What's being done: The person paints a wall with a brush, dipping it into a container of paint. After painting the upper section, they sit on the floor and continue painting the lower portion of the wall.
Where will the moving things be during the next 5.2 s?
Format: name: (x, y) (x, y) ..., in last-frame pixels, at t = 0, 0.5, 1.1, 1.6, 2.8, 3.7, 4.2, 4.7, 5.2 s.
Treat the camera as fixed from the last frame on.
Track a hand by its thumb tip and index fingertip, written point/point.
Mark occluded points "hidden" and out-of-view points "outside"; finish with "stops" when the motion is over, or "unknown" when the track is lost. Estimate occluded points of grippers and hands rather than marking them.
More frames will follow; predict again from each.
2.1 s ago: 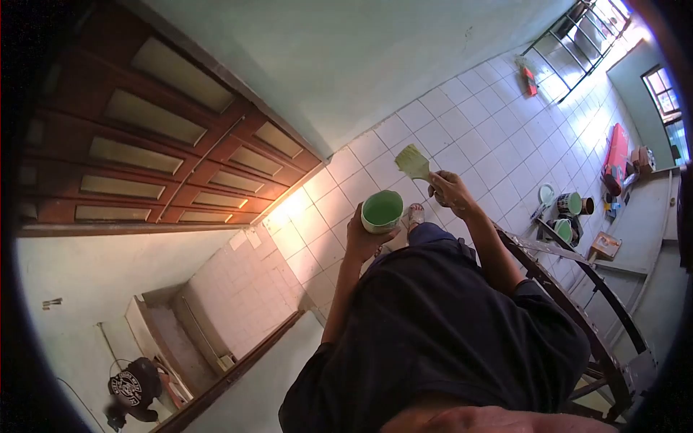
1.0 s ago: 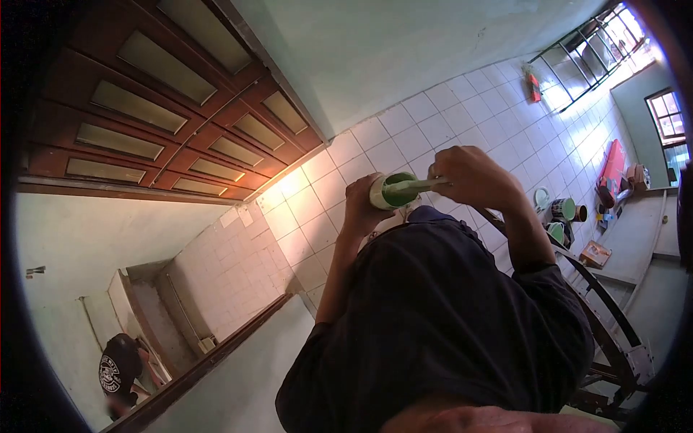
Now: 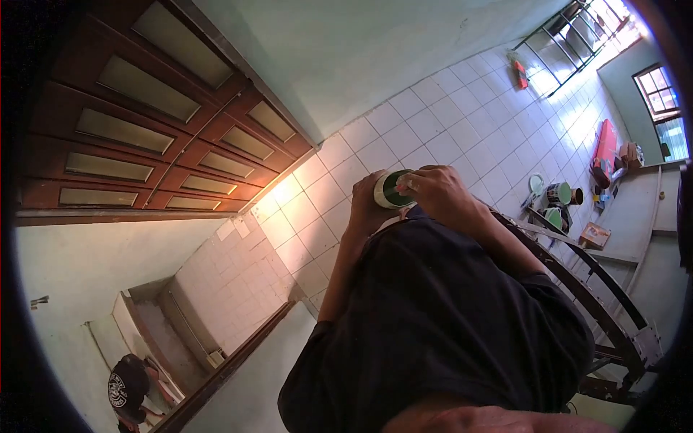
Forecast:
small white container of green paint: (392, 189) (388, 194) (382, 203) (378, 211) (390, 149) (433, 78) (414, 77) (406, 82) (395, 86)
paint-covered flat brush: (402, 187) (400, 192) (392, 202) (385, 214) (410, 129) (458, 52) (434, 45) (418, 53) (405, 62)
left hand: (403, 207)/(391, 175) (401, 212)/(386, 181) (395, 219)/(379, 187) (391, 224)/(372, 190) (408, 166)/(386, 141) (446, 93)/(429, 73) (430, 90)/(411, 72) (421, 95)/(404, 76) (406, 100)/(392, 79)
right hand: (407, 191)/(404, 184) (405, 197)/(403, 189) (398, 209)/(397, 199) (394, 223)/(392, 214) (425, 141)/(426, 125) (468, 63)/(472, 51) (442, 54)/(445, 45) (423, 61)/(424, 51) (413, 70)/(414, 60)

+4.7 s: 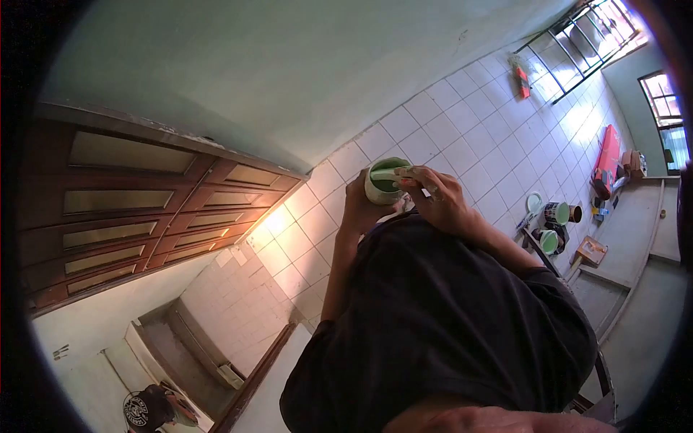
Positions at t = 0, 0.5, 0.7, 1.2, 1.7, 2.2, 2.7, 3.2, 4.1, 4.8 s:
small white container of green paint: (386, 183) (373, 185) (370, 192) (361, 202) (364, 202) (381, 169) (401, 118) (389, 120) (380, 136) (349, 157)
paint-covered flat brush: (397, 175) (381, 185) (378, 185) (378, 182) (363, 198) (398, 155) (433, 86) (420, 97) (406, 102) (375, 98)
left hand: (402, 202)/(384, 172) (385, 206)/(370, 173) (381, 211)/(367, 179) (372, 219)/(359, 187) (376, 221)/(360, 186) (394, 189)/(375, 156) (420, 131)/(395, 106) (411, 127)/(383, 110) (396, 144)/(375, 129) (365, 158)/(348, 150)
right hand: (402, 188)/(405, 176) (390, 194)/(391, 186) (390, 196)/(391, 186) (404, 167)/(410, 158) (376, 200)/(378, 195) (409, 160)/(415, 151) (460, 75)/(463, 70) (446, 98)/(435, 97) (426, 114)/(415, 110) (375, 107)/(376, 104)

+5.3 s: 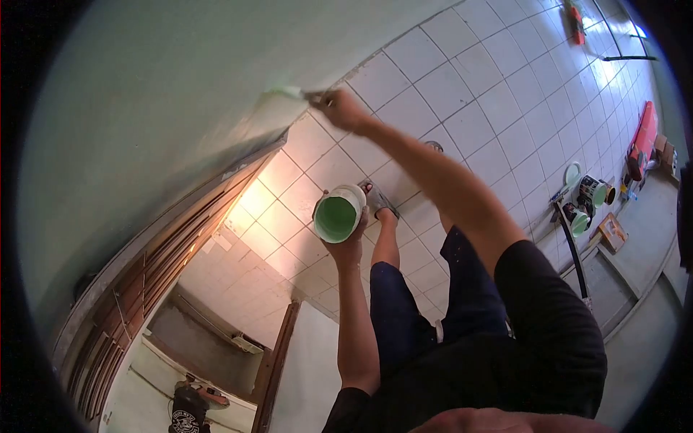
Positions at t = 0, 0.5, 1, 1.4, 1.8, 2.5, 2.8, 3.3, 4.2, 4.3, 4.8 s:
small white container of green paint: (339, 213) (344, 214) (338, 248) (346, 250) (347, 260) (351, 263) (350, 267) (350, 271) (348, 279) (350, 276) (389, 243)
paint-covered flat brush: (297, 94) (399, 13) (327, 49) (333, 34) (323, 45) (243, 131) (399, 1) (222, 146) (275, 88) (346, 26) (343, 36)
left hand: (369, 210)/(328, 194) (374, 212)/(331, 195) (367, 242)/(323, 231) (375, 245)/(328, 232) (376, 256)/(331, 242) (378, 260)/(333, 245) unknown
right hand: (312, 102)/(307, 92) (394, 26)/(389, 30) (346, 60)/(342, 51) (336, 54)/(332, 61) (340, 54)/(336, 47) (268, 136)/(262, 126) (391, 18)/(389, 11) (246, 156)/(240, 142) (292, 98)/(297, 87) (359, 40)/(364, 31) (366, 49)/(358, 44)

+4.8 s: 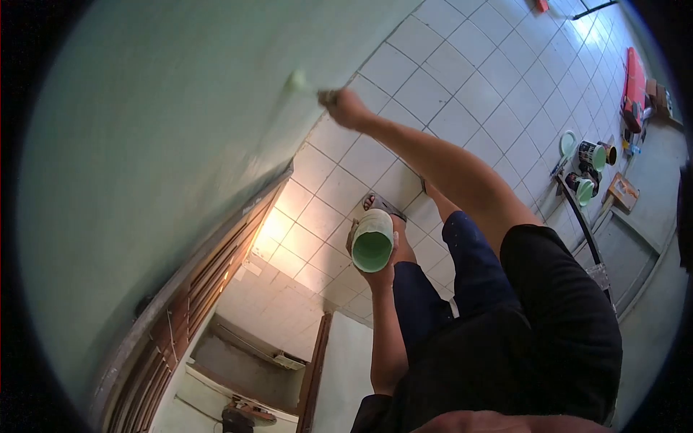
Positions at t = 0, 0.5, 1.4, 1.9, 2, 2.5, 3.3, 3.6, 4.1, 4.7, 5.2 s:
small white container of green paint: (372, 242) (401, 216) (410, 208) (399, 205) (396, 206) (399, 211) (406, 221) (411, 219) (421, 226) (444, 288) (435, 366)
paint-covered flat brush: (307, 88) (384, 10) (324, 60) outside (351, 5) outside outside (345, 17) outside (437, 182) (475, 286)
left hand: (399, 238)/(356, 225) (429, 212)/(383, 198) (441, 206)/(390, 187) (430, 201)/(379, 185) (427, 201)/(375, 185) (428, 207)/(378, 193) (437, 215)/(383, 200) (440, 214)/(388, 198) (448, 222)/(400, 205) (472, 286)/(427, 269) (459, 367)/(426, 361)
right hand: (327, 93)/(321, 90) (376, 24)/(374, 25) (338, 72)/(334, 71) outside (353, 21)/(351, 27) outside outside (364, 25)/(360, 26) outside (451, 193)/(449, 187) (487, 298)/(484, 296)

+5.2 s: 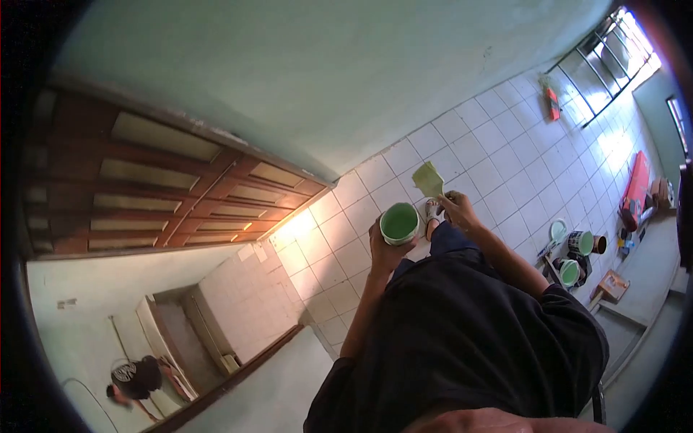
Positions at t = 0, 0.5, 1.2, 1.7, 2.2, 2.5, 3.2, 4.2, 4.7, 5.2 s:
small white container of green paint: (400, 224) (390, 246) (415, 256) (419, 248) (437, 199) (448, 170) (439, 146) (445, 162) (456, 150) (496, 114)
paint-covered flat brush: (432, 185) (419, 211) (438, 238) (439, 237) (457, 180) (469, 149) (465, 113) (457, 151) (468, 127) (496, 104)
left hand: (416, 239)/(394, 214) (405, 262)/(385, 235) (427, 274)/(414, 241) (431, 260)/(414, 230) (452, 208)/(433, 180) (468, 178)/(449, 157) (450, 159)/(431, 130) (440, 176)/(445, 145) (455, 168)/(454, 134) (506, 130)/(492, 103)
right hand: (440, 197)/(440, 206) (435, 227)/(429, 233) (453, 254)/(448, 261) (454, 251)/(452, 245) (474, 190)/(471, 179) (486, 161)/(481, 151) (484, 122)/(478, 111) (480, 161)/(480, 160) (476, 129)/(470, 123) (523, 90)/(518, 73)

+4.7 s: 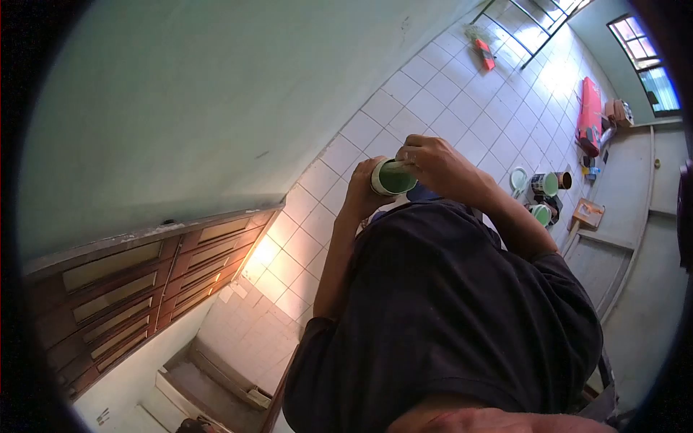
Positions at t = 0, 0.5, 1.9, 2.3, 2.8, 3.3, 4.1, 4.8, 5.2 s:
small white container of green paint: (393, 178) (431, 115) (414, 116) (412, 120) (409, 113) (435, 73) (419, 72) (395, 102) (397, 103)
paint-covered flat brush: (402, 167) (428, 103) (410, 98) (409, 101) (410, 93) (431, 63) (418, 68) (396, 97) (396, 99)
left hand: (396, 196)/(387, 159) (446, 131)/(424, 102) (426, 137)/(402, 104) (419, 141)/(397, 105) (420, 139)/(393, 96) (447, 91)/(426, 62) (429, 82)/(416, 63) (400, 107)/(393, 97) (401, 109)/(395, 98)
right hand: (411, 168)/(403, 161) (462, 92)/(453, 68) (423, 142)/(404, 112) (414, 149)/(399, 117) (415, 138)/(400, 108) (446, 85)/(432, 62) (463, 151)/(469, 152) (415, 129)/(417, 132) (408, 131)/(414, 116)

